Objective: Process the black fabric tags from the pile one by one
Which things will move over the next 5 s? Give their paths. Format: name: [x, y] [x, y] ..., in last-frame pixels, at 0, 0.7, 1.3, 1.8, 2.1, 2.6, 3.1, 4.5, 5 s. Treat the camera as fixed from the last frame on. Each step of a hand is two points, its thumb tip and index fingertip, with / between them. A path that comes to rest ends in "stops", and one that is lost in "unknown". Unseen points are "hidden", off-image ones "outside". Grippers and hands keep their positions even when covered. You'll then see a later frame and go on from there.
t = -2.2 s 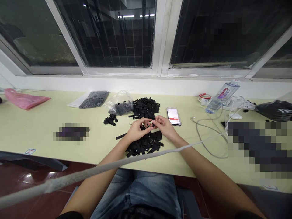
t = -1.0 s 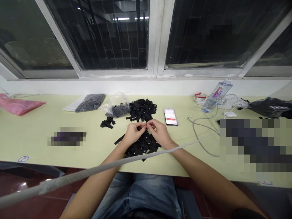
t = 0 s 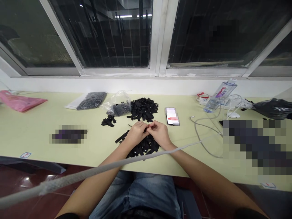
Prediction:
left hand: [150, 130]/[148, 131] [151, 130]/[150, 130] [147, 127]/[147, 129] [145, 125]/[145, 127] [144, 124]/[144, 126] [144, 121]/[144, 123] [144, 120]/[144, 122] [148, 124]/[147, 125] [149, 125]/[147, 126]
right hand: [149, 128]/[149, 129] [150, 128]/[150, 129] [149, 126]/[148, 126] [147, 125]/[146, 124] [146, 125]/[145, 123] [150, 121]/[150, 119] [148, 123]/[149, 121] [148, 123]/[147, 124] [149, 122]/[150, 123]

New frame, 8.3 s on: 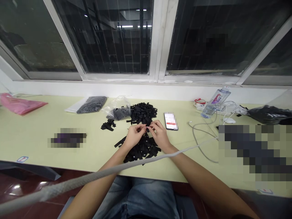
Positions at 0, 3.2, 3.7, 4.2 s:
black fabric tag: hidden hidden [134, 124] [150, 125]
right hand: [150, 127]/[148, 129] [139, 131]/[135, 128] [137, 125]/[135, 128] [151, 122]/[150, 121]

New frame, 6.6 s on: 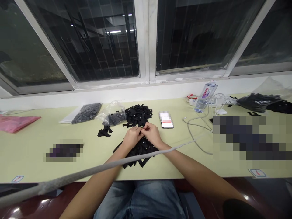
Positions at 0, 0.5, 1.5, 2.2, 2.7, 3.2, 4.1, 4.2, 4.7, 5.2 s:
left hand: [143, 132]/[142, 133] [139, 127]/[140, 129] [141, 128]/[142, 129] stops
right hand: [143, 131]/[145, 131] [143, 128]/[143, 127] [142, 126]/[142, 126] [142, 127]/[144, 124] [143, 127]/[144, 124] [143, 126]/[145, 123] [141, 128]/[142, 125] [142, 128]/[143, 125] [142, 128]/[143, 125] [142, 128]/[142, 127]

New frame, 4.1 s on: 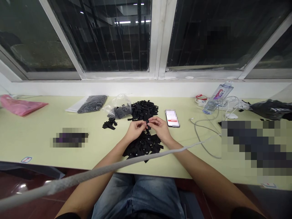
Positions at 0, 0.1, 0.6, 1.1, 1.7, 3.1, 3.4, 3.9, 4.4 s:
black fabric tag: hidden hidden hidden hidden hidden hidden [143, 126] [147, 125] [150, 127]
left hand: [148, 124]/[147, 129] [148, 124]/[148, 129] [148, 125]/[148, 129] [149, 125]/[148, 129] [148, 124]/[147, 129] [145, 111]/[146, 107] [146, 127]/[149, 126] [146, 126]/[146, 128] [148, 127]/[148, 128]
right hand: [148, 124]/[149, 121] [148, 124]/[150, 121] [148, 124]/[149, 121] [148, 124]/[148, 123] [149, 123]/[149, 119] [149, 130]/[150, 131] [149, 133]/[150, 134] [149, 127]/[149, 124] [149, 124]/[151, 121]

